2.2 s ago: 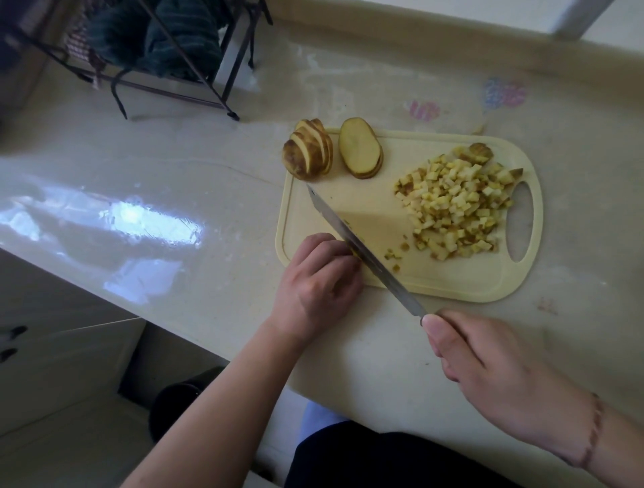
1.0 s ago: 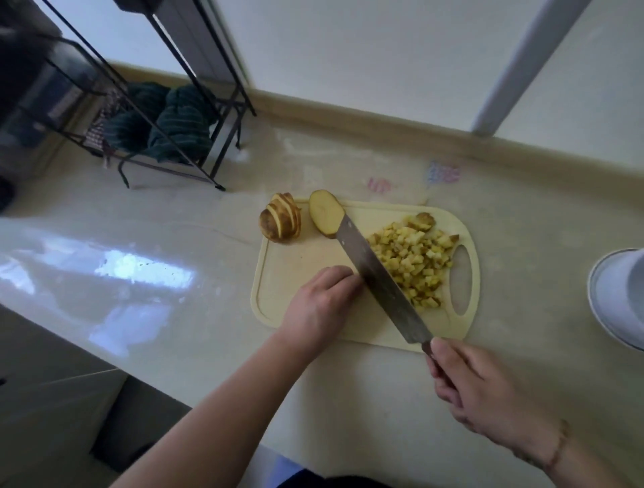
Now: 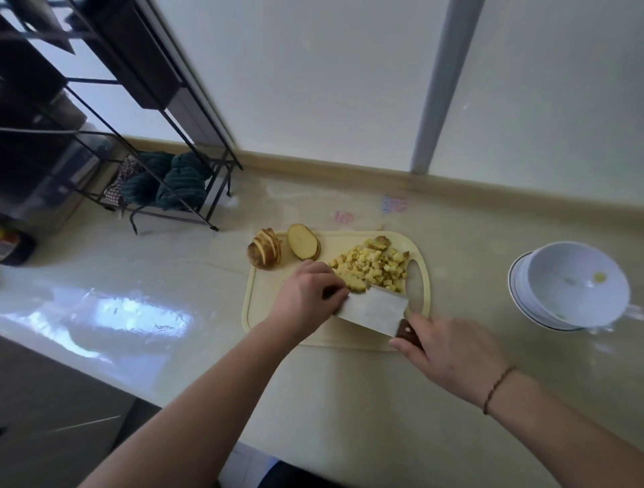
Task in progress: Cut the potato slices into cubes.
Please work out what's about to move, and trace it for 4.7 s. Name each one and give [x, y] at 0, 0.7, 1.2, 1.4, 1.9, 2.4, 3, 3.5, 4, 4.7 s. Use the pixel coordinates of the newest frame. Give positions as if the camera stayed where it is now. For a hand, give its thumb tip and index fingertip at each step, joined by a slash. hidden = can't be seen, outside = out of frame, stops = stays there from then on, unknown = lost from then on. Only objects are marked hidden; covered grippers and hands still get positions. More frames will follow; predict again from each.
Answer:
cleaver with wooden handle: [368, 310] [374, 316] [376, 313] [374, 312] [381, 317] [372, 321] [372, 321] [345, 312] [346, 306] [326, 316]
small stack of potato slices: [303, 241] [303, 241] [303, 241] [303, 241] [303, 241] [310, 246] [310, 244] [295, 313] [311, 314] [313, 310]
left hand: [344, 291]/[343, 288] [363, 293]/[353, 273] [339, 280]/[316, 238] [341, 276]/[321, 234] [385, 281]/[364, 227] [314, 248]/[309, 223] [310, 250]/[307, 223] [294, 305]/[291, 288] [317, 330]/[304, 306] [319, 326]/[315, 317]
right hand: [400, 343]/[406, 328] [392, 341]/[414, 329] [417, 353]/[429, 335] [411, 346]/[443, 347] [411, 345]/[445, 347] [409, 347]/[436, 341] [415, 355]/[446, 355] [378, 341]/[392, 374] [368, 336]/[387, 368] [350, 346]/[375, 373]

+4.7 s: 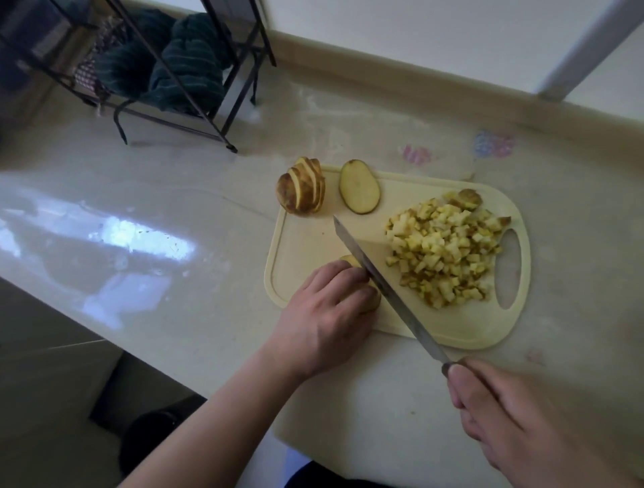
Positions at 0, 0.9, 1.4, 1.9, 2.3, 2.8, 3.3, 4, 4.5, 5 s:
cleaver with wooden handle: [401, 305] [388, 293] [391, 302] [381, 294] [388, 299] [386, 312] [387, 293] [359, 289] [373, 296] [380, 299]
small stack of potato slices: [360, 279] [365, 285] [362, 287] [361, 286] [358, 285] [358, 289] [357, 287] hidden hidden [352, 291]
left hand: [370, 303]/[365, 290] [369, 298]/[368, 284] [360, 302]/[355, 288] [362, 301]/[361, 287] [360, 302]/[353, 291] [358, 301]/[354, 290] [361, 299]/[350, 289] [355, 302]/[355, 297] [351, 304]/[352, 298] [351, 301]/[346, 300]
right hand: [464, 376]/[462, 393] [433, 349]/[441, 393] [440, 369]/[446, 396] [426, 354]/[432, 392] [435, 363]/[445, 396] [435, 378]/[443, 408] [436, 344]/[449, 384] [406, 340]/[423, 382] [427, 338]/[443, 376] [432, 355]/[448, 390]

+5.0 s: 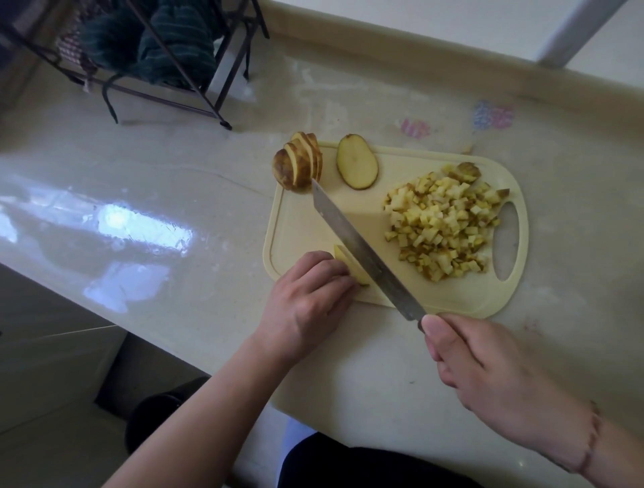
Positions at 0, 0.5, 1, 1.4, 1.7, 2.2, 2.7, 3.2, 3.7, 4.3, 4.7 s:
cleaver with wooden handle: [378, 270] [374, 284] [361, 266] [377, 254] [365, 258] [342, 303] [366, 313] [475, 357] [458, 286] [401, 260] [378, 267]
small stack of potato slices: [350, 265] [346, 265] [354, 261] [360, 258] [356, 246] [322, 272] [345, 273] [351, 263] [357, 261] [351, 260] [349, 261]
left hand: [349, 276]/[345, 275] [348, 275]/[347, 273] [349, 275]/[349, 273] [359, 262]/[358, 258] [332, 280]/[333, 278] [319, 282]/[319, 247] [339, 287]/[342, 254] [344, 284]/[365, 232] [351, 276]/[353, 244] [353, 275]/[337, 251] [352, 270]/[340, 251]
right hand: [430, 320]/[446, 356] [431, 335]/[454, 374] [417, 302]/[433, 343] [432, 302]/[454, 334] [421, 301]/[451, 334] [385, 335]/[422, 328] [423, 343]/[456, 337] [561, 398]/[563, 368] [529, 370]/[510, 378] [443, 314]/[437, 346] [419, 325]/[420, 355]

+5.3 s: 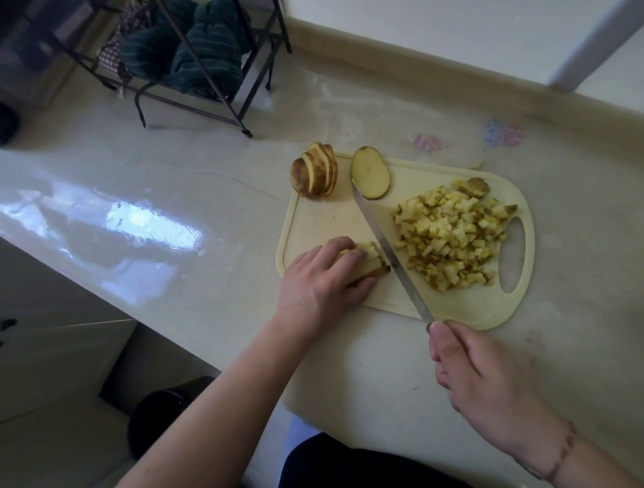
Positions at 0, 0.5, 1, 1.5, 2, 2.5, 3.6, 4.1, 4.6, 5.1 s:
cleaver with wooden handle: [399, 272] [394, 268] [396, 281] [412, 267] [400, 262] [402, 265] [417, 271] [409, 282] [419, 258] [401, 279]
small stack of potato slices: [363, 263] [364, 260] [376, 256] [370, 254] [375, 258] [369, 268] [378, 263] hidden hidden hidden
left hand: [368, 270]/[355, 252] [372, 266]/[362, 253] [372, 262]/[370, 262] [366, 268]/[365, 264] [371, 264]/[365, 259] [370, 266]/[368, 256] [381, 259]/[376, 248] [377, 255]/[378, 253] [377, 255]/[374, 257] [369, 259]/[367, 259]
right hand: [436, 325]/[440, 361] [437, 326]/[438, 356] [433, 332]/[441, 376] [459, 314]/[452, 349] [439, 312]/[450, 355] [446, 316]/[452, 357] [459, 323]/[454, 360] [459, 347]/[456, 374] [464, 302]/[460, 341] [446, 339]/[452, 372]

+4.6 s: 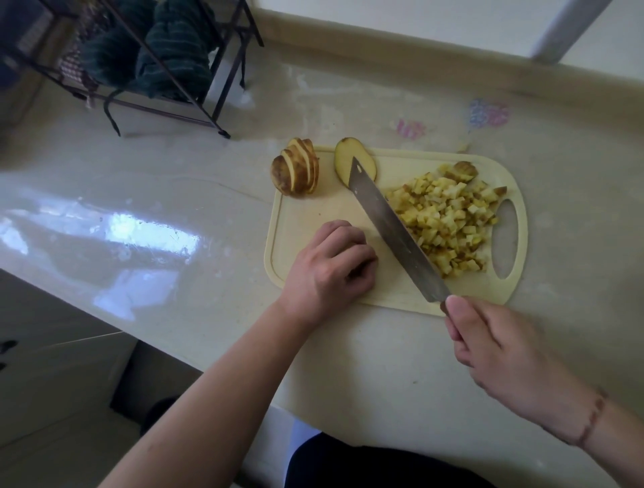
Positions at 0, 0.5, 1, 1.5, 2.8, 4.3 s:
cleaver with wooden handle: [406, 251] [388, 274] [380, 263] [376, 254] [394, 274] [407, 288]
small stack of potato slices: hidden hidden [352, 272] [348, 272] [352, 265] [349, 256]
left hand: [366, 249]/[364, 251] [358, 254]/[356, 254] [359, 255]/[356, 252] [360, 256]/[355, 250] [365, 260]/[357, 252] [366, 266]/[348, 226]
right hand: [454, 294]/[454, 332] [437, 334]/[448, 365] [423, 312]/[435, 353] [417, 298]/[426, 345] [440, 322]/[453, 361] [457, 339]/[465, 392]

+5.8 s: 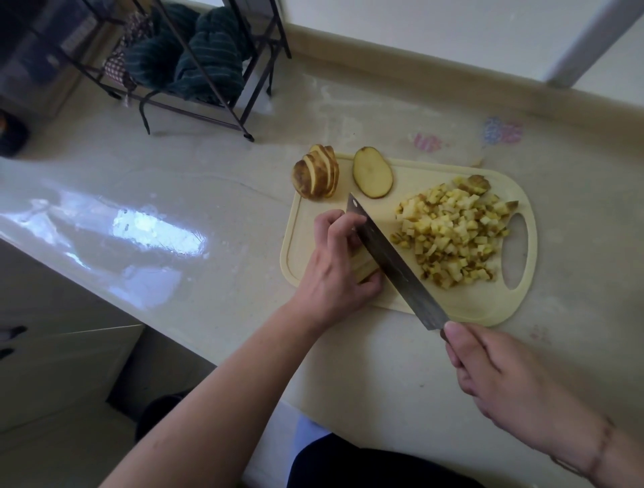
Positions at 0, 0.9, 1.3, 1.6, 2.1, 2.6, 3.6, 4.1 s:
cleaver with wooden handle: [404, 279] [409, 274] [408, 273] [410, 281] [414, 268] [402, 260] [398, 281] [412, 263]
small stack of potato slices: [363, 263] [374, 257] [380, 257] [374, 263] [365, 273] [363, 274] hidden hidden
left hand: [376, 271]/[363, 219] [378, 265]/[369, 245] [376, 262]/[371, 252] [376, 258]/[375, 254] [377, 260]/[375, 256] [376, 260]/[371, 254] [368, 265]/[367, 261] [371, 264]/[368, 262]
right hand: [454, 324]/[457, 359] [455, 327]/[452, 358] [456, 330]/[454, 363] [461, 343]/[468, 378] [467, 307]/[465, 347] [440, 301]/[454, 346] [451, 341]/[463, 379] [456, 306]/[457, 345]

